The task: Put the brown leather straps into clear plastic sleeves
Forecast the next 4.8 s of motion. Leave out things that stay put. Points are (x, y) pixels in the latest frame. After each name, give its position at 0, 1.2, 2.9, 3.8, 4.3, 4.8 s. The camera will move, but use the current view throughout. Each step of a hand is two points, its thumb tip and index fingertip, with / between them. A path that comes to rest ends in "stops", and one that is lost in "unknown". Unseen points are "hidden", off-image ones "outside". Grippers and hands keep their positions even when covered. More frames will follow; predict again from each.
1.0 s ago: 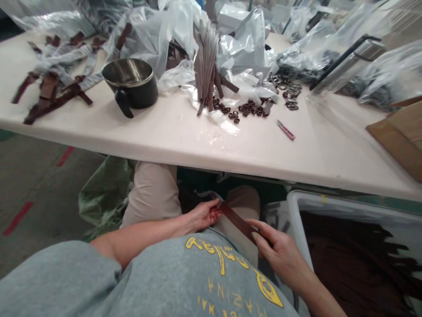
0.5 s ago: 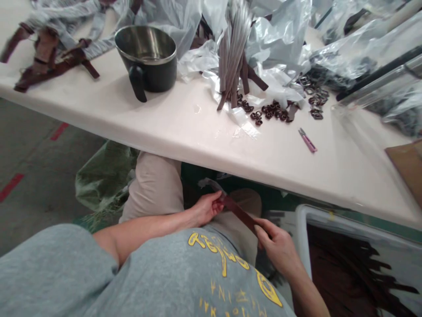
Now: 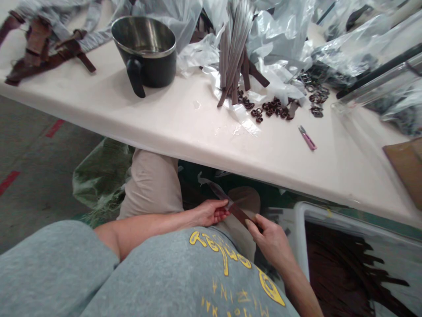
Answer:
brown leather strap: (243, 217) (243, 208) (240, 221) (240, 224) (246, 224) (265, 239)
clear plastic sleeve: (216, 190) (216, 180) (234, 214) (239, 209) (245, 218) (264, 243)
left hand: (228, 200)/(228, 204) (221, 186)/(219, 188) (218, 182)/(220, 187) (246, 216)/(244, 215) (247, 205)/(244, 200) (255, 211)/(251, 200)
right hand: (247, 220)/(252, 232) (263, 225)/(255, 216) (274, 229)/(258, 237) (240, 246)/(232, 251) (246, 242)/(238, 242) (272, 267)/(262, 271)

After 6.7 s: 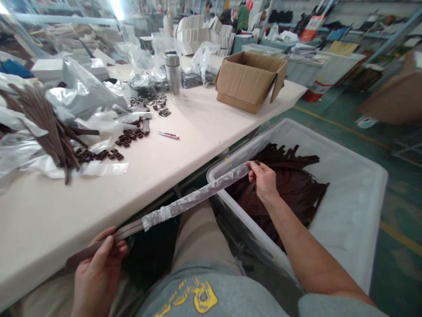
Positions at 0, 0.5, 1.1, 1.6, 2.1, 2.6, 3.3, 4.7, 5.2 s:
brown leather strap: (179, 207) (199, 230) (171, 231) (173, 236) (173, 227) (183, 216) (189, 204) (172, 225) (172, 229)
clear plastic sleeve: (198, 195) (206, 224) hidden hidden hidden hidden hidden (211, 201) (210, 209)
small brown leather loop: hidden hidden hidden hidden hidden (113, 146) (137, 189) (153, 229) (167, 230)
left hand: (115, 233)/(115, 229) (161, 229)/(171, 220) (157, 232)/(159, 236) (164, 227)/(165, 238) (150, 211)/(155, 215) (117, 151)/(121, 148) (131, 184)/(135, 190) (151, 230)/(153, 222) (168, 237)/(169, 227)
right hand: (250, 162)/(249, 164) (211, 181)/(209, 186) (170, 228)/(169, 231) (171, 230)/(165, 229) (175, 221)/(175, 227) (179, 214)/(184, 218) (181, 203)/(180, 207) (173, 230)/(175, 225) (172, 234)/(180, 237)

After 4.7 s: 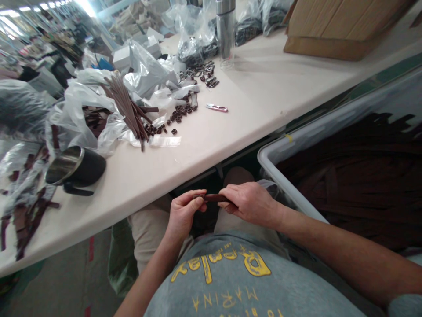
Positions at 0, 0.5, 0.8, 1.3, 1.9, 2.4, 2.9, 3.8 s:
brown leather strap: (221, 198) (220, 202) (220, 201) (220, 202) (220, 202) (220, 186) (242, 198) (280, 208)
clear plastic sleeve: (265, 184) (264, 192) (263, 192) (263, 192) (234, 209) (243, 178) (244, 197) (282, 210)
small brown leather loop: (204, 198) (216, 201) (205, 199) (218, 201) (205, 197) hidden hidden hidden
left hand: (203, 198)/(204, 192) (218, 208)/(218, 200) (204, 200)/(205, 195) (220, 205)/(218, 198) (206, 200)/(205, 193) (148, 196)/(149, 190) (246, 208)/(245, 214) (209, 206)/(207, 182)
right hand: (222, 203)/(223, 199) (220, 206)/(227, 210) (221, 207)/(226, 205) (222, 205)/(228, 208) (224, 191)/(222, 190) (293, 137)/(273, 149) (251, 183)/(224, 180) (291, 176)/(284, 191)

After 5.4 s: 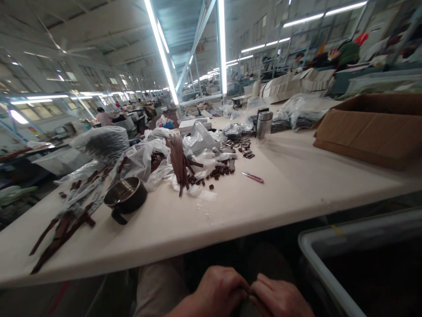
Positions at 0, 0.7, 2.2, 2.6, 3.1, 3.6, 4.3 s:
brown leather strap: (252, 297) (272, 277) (261, 287) (258, 297) (249, 290) (249, 297) (245, 294)
small brown leather loop: (212, 187) (220, 188) (256, 283) (254, 294) (231, 284) (243, 294) (229, 285)
left hand: (248, 299)/(257, 295) (221, 186)/(222, 190) (259, 291)/(256, 278) (257, 309)/(255, 297) (229, 278)/(230, 277) (243, 300)/(239, 286) (231, 290)/(228, 277)
right hand: (256, 290)/(259, 302) (264, 271)/(270, 284) (262, 290)/(268, 303) (257, 301)/(266, 314) (253, 306)/(249, 293) (248, 301)/(250, 309) (248, 297)/(259, 313)

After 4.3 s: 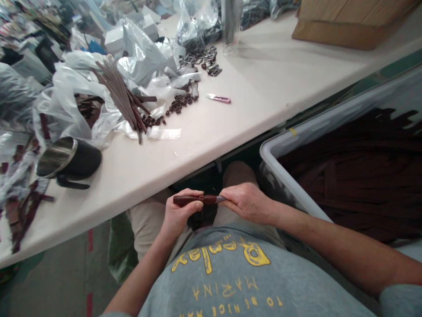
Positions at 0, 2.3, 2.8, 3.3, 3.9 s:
brown leather strap: hidden hidden hidden (347, 161) (280, 182)
right hand: (216, 201)/(226, 206) (321, 135)/(323, 132) (290, 174)/(291, 169) (324, 145)/(319, 151) (242, 184)/(241, 186)

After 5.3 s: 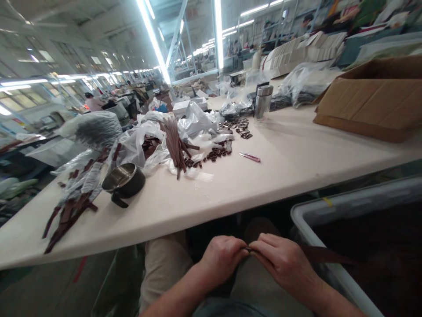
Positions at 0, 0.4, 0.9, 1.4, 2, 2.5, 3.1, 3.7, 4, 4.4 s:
brown leather strap: (310, 254) (314, 253) (317, 251) (335, 254) (330, 258) (332, 262) (330, 264) (337, 271) (340, 277) (344, 279)
small brown leather loop: hidden hidden (200, 162) (224, 193) (249, 234) (248, 239) (254, 239) (235, 234) (251, 248) (237, 236)
left hand: (247, 253)/(248, 253) (210, 182)/(212, 184) (198, 166)/(200, 168) (221, 191)/(223, 190) (247, 234)/(245, 228) (248, 238)/(245, 230) (255, 246)/(250, 233) (234, 234)/(230, 228) (248, 252)/(244, 239) (239, 241)/(236, 235)
right hand: (253, 249)/(253, 255) (256, 240)/(256, 246) (258, 236)/(259, 243) (265, 232)/(261, 233) (261, 240)/(258, 242) (260, 245)/(257, 247) (258, 242)/(257, 247) (253, 246)/(259, 246) (250, 254)/(260, 260) (252, 258)/(255, 249)

